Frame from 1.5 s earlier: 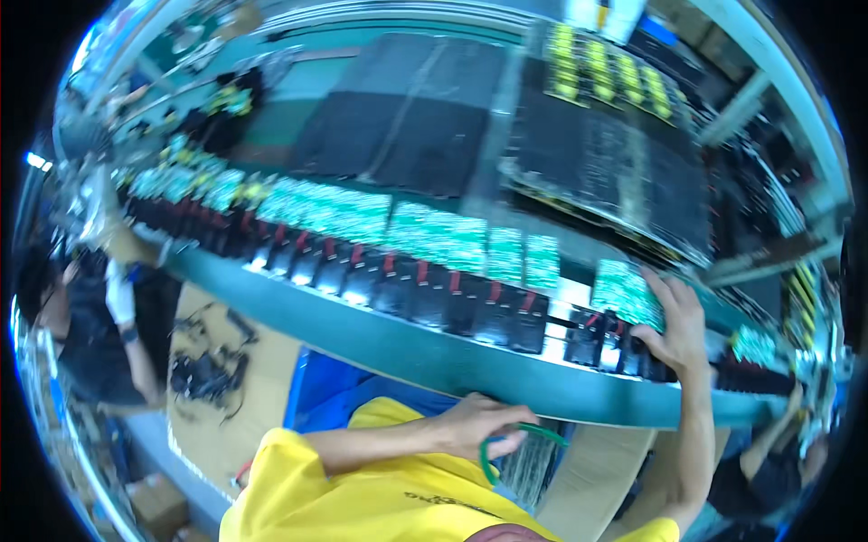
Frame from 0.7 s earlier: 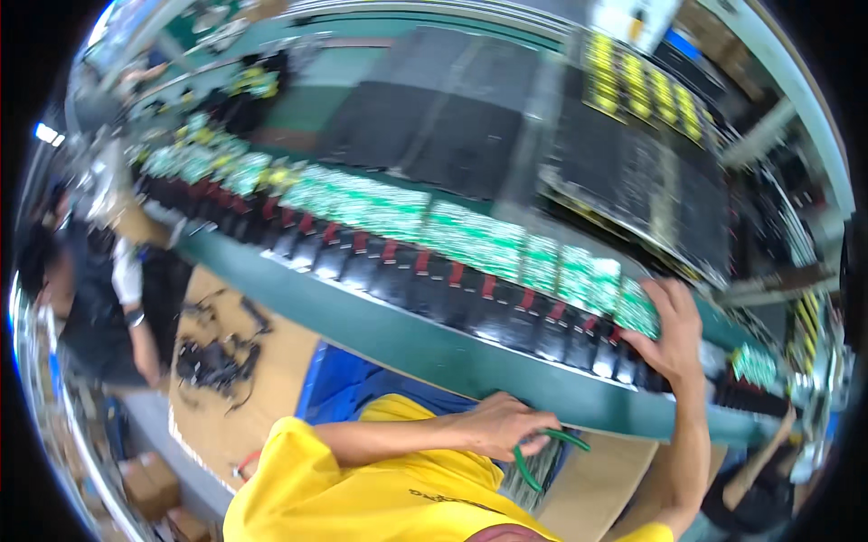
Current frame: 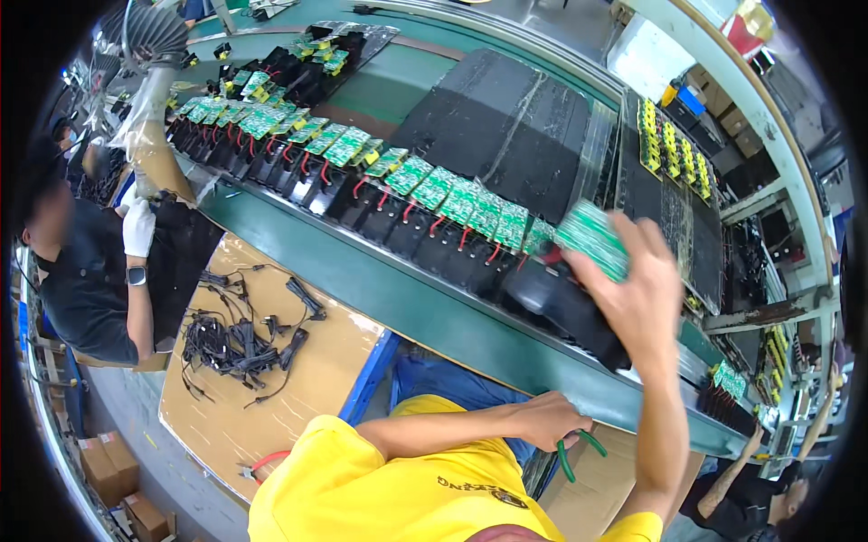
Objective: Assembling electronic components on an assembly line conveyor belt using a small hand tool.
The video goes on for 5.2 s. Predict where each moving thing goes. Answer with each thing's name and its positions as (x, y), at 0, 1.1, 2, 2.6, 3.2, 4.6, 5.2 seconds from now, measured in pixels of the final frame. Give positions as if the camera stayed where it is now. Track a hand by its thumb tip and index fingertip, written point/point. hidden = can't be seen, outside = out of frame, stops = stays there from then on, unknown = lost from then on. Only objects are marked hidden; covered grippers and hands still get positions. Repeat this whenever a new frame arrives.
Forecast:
green-handled pliers: (570, 439) (595, 451) (543, 423) (542, 427) (547, 433) (559, 447) (564, 450)
bunch of circuit boards wired to black housings: (576, 278) (401, 199) hidden hidden hidden hidden hidden
short row of circuit boards wired to black housings: (727, 397) (727, 397) (707, 392) (668, 375) (612, 340) stops
bunch of circuit boards wired to black housings: hidden hidden hidden hidden (688, 370) (677, 359) (517, 263)
left hand: (571, 435)/(573, 430) (560, 449)/(568, 436) (550, 429)/(555, 426) (549, 428)/(555, 425) (554, 435)/(565, 431) (561, 439)/(566, 433) (561, 442)/(569, 437)
right hand: (581, 258)/(615, 224) (371, 173)/(411, 146) (726, 402)/(724, 410) (703, 386)/(705, 392) (685, 382)/(704, 367) (670, 343)/(698, 309) (497, 240)/(526, 202)

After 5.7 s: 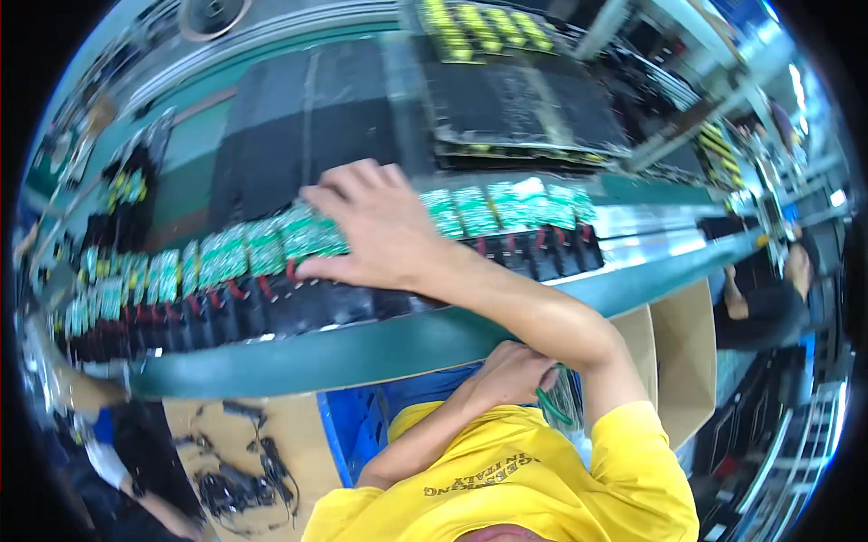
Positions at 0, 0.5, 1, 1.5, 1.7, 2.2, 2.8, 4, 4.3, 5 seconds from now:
green-handled pliers: (549, 393) (469, 354) (420, 335) (421, 343) (425, 366) (459, 341) (657, 303) hidden hidden hidden
pair of circuit boards wired to black housings: (567, 228) (574, 235) (550, 231) (558, 244) (496, 247) (471, 242) hidden hidden hidden hidden
long row of circuit boards wired to black housings: (258, 278) (258, 278) (258, 278) (258, 278) (258, 278) (258, 278) (258, 278) (216, 299) (238, 287) (143, 310)
row of black plastic housings: hidden hidden hidden hidden hidden hidden (768, 243) (706, 251) (685, 254) (628, 236)
left hand: (543, 375)/(552, 366) (477, 332)/(484, 316) (424, 315)/(429, 300) (431, 315)/(430, 304) (446, 325)/(441, 319) (467, 316)/(470, 307) (579, 324)/(588, 294) (414, 289)/(425, 278) (429, 272)/(442, 263) (322, 274)/(320, 272)
right hand: (309, 266)/(316, 195) (534, 250)/(527, 175) (524, 240)/(531, 182) (527, 249)/(539, 189) (468, 251)/(478, 184) (536, 214)/(543, 173) (633, 319)/(669, 261) (710, 300)/(710, 293) (689, 257)/(689, 249) (675, 184)/(673, 176)

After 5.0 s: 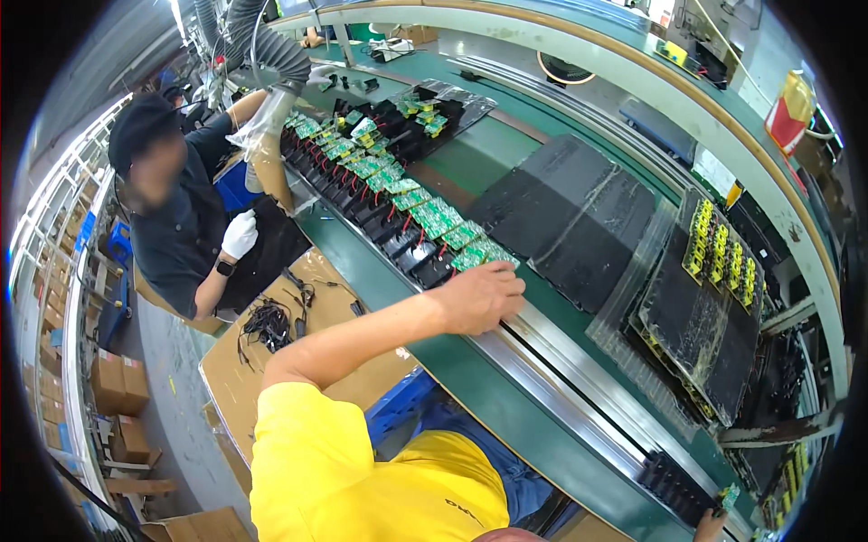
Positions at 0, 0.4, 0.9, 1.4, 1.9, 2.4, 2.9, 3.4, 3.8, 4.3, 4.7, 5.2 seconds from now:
green-handled pliers: hidden hidden hidden hidden outside (652, 534) (638, 474) (655, 483) (617, 464) (578, 446) stops
long row of circuit boards wired to black housings: (384, 203) (358, 164) (332, 160) stops
row of black plastic housings: (675, 485) (665, 486) (639, 458) (651, 456) stops
green circuit board with yellow transformer: hidden hidden hidden hidden (704, 251) (702, 404) (598, 435) (631, 443) (568, 392) (569, 360) stops
black plastic housing: hidden hidden (601, 424) (591, 413) (579, 399) (579, 399) hidden hidden hidden (578, 401) stops
black plastic housing: hidden hidden (615, 436) (609, 427) (601, 414) stops
left hand: (502, 314)/(503, 312) (415, 232)/(420, 229) (474, 250)/(500, 254) (643, 460)/(694, 476) (708, 272)/(716, 259) (694, 415)/(714, 401) (597, 450)/(615, 447) (623, 453)/(625, 442) (585, 416)/(587, 412) (572, 376)/(569, 371) stops
right hand: (740, 476)/(745, 470) (715, 486)/(721, 474) (678, 500)/(691, 499) (663, 500)/(682, 496) outside (649, 498)/(692, 493) (595, 461)/(614, 447) (653, 456)/(642, 452) (588, 444)/(609, 423) (565, 425)/(578, 418) stops

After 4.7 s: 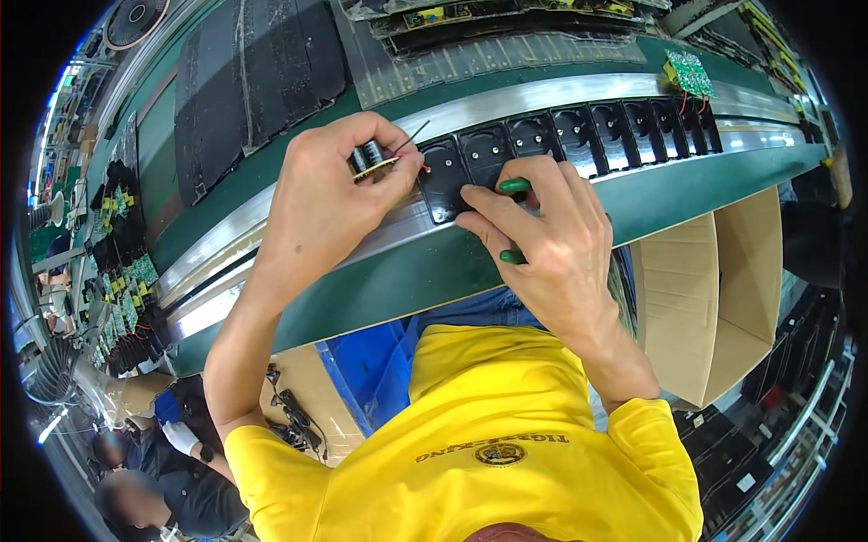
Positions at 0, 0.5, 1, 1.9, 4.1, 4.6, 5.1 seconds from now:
green-handled pliers: (517, 220) (515, 220) (532, 271) (446, 145) (526, 217) (527, 217) (497, 118)
green circuit board with yellow transformer: (372, 161) (373, 163) (382, 175) (384, 187) (406, 170) (432, 174) hidden
left hand: (403, 167)/(396, 167) (404, 168)/(396, 162) (406, 175)/(406, 166) (402, 173)/(410, 170) (420, 159)/(418, 162) (432, 161)/(435, 156) (426, 170)/(423, 168)
right hand: (476, 213)/(475, 194) (476, 212)/(475, 196) (454, 238)/(464, 166) (468, 44)/(416, 67) (487, 214)/(484, 195) (494, 214)/(484, 183) (514, 29)/(459, 43)

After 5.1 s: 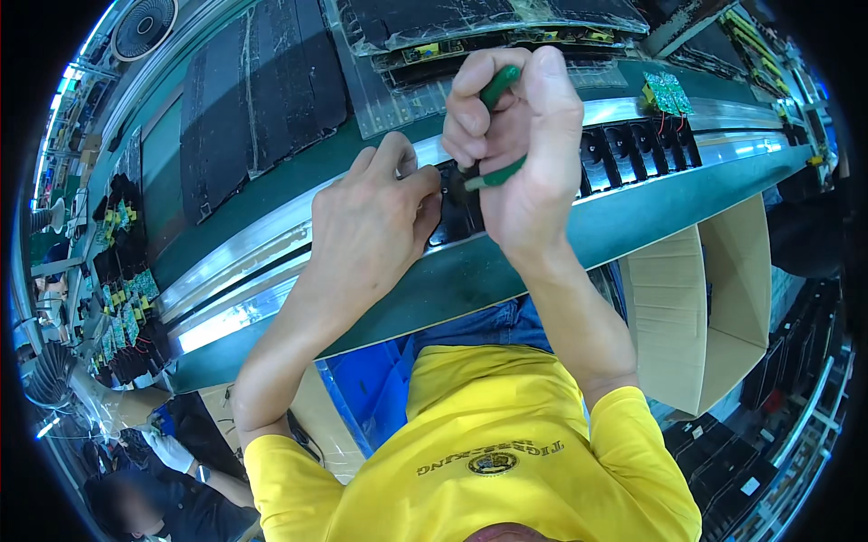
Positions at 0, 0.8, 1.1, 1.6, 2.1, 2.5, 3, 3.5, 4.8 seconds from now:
green-handled pliers: (486, 149) (486, 162) (487, 240) (646, 187) (690, 166) (661, 175) (638, 142) (580, 173) (460, 251)
green circuit board with yellow transformer: hidden hidden (408, 152) (332, 153) (300, 173) (275, 191) (245, 215) stops
black plastic housing: (452, 213) (452, 213) (424, 219) (372, 232) (271, 266) stops
green circuit board with yellow transformer: hidden hidden hidden hidden outside outside (518, 123) (375, 238) (328, 214)
black plastic housing: (444, 205) (444, 205) (444, 205) (444, 205) (444, 205) (444, 205) hidden hidden (397, 223)
left hand: (422, 196)/(420, 194) (421, 201)/(420, 195) (405, 164)/(421, 135) (336, 222)/(363, 168) (279, 135)/(296, 78) outside (509, 168)/(538, 39) (456, 233)/(454, 216) (357, 214)/(350, 212)
right hand: (500, 68)/(453, 82) (465, 101)/(411, 83) (476, 238)/(468, 223) (604, 178)/(614, 151) (663, 150)/(667, 144) (625, 166)/(633, 149) (528, 171)/(536, 93) (480, 245)/(485, 201) (426, 251)/(423, 234)

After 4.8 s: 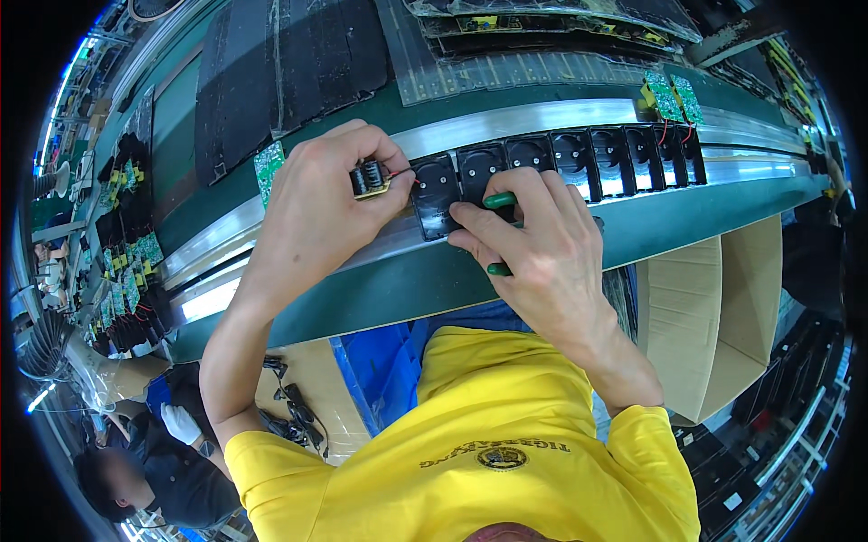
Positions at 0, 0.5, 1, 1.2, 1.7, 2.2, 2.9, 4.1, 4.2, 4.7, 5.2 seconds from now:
green-handled pliers: (503, 233) (503, 231) (540, 174) (471, 144) (441, 159) (526, 228) (513, 232) (503, 141) (502, 130) (482, 234) (608, 205)
green circuit board with yellow transformer: (370, 179) (377, 181) (378, 198) (383, 201) (390, 201) (395, 197) (404, 190) (412, 193) (418, 191) (406, 165) (351, 119)
black plastic housing: (435, 196) (437, 198) (440, 203) (440, 203) (440, 203) (440, 203) (443, 197) (443, 220) (443, 220) (409, 222) (373, 225)
left hand: (396, 183)/(388, 180) (400, 185)/(390, 183) (388, 191)/(401, 185) (387, 188)/(402, 184) (403, 188)/(413, 182) (408, 189)/(414, 185) (421, 175)/(422, 170) (428, 190)/(429, 182) (425, 188)/(426, 176) (397, 199)/(427, 158) (361, 189)/(385, 156)
right hand: (467, 229)/(466, 211) (464, 229)/(464, 211) (585, 92)/(491, 83) (552, 38)/(449, 66) (468, 68)/(439, 94) (485, 219)/(472, 191) (477, 227)/(473, 211) (449, 73)/(424, 92) (431, 78)/(413, 94) (467, 241)/(469, 226) (559, 195)/(572, 162)

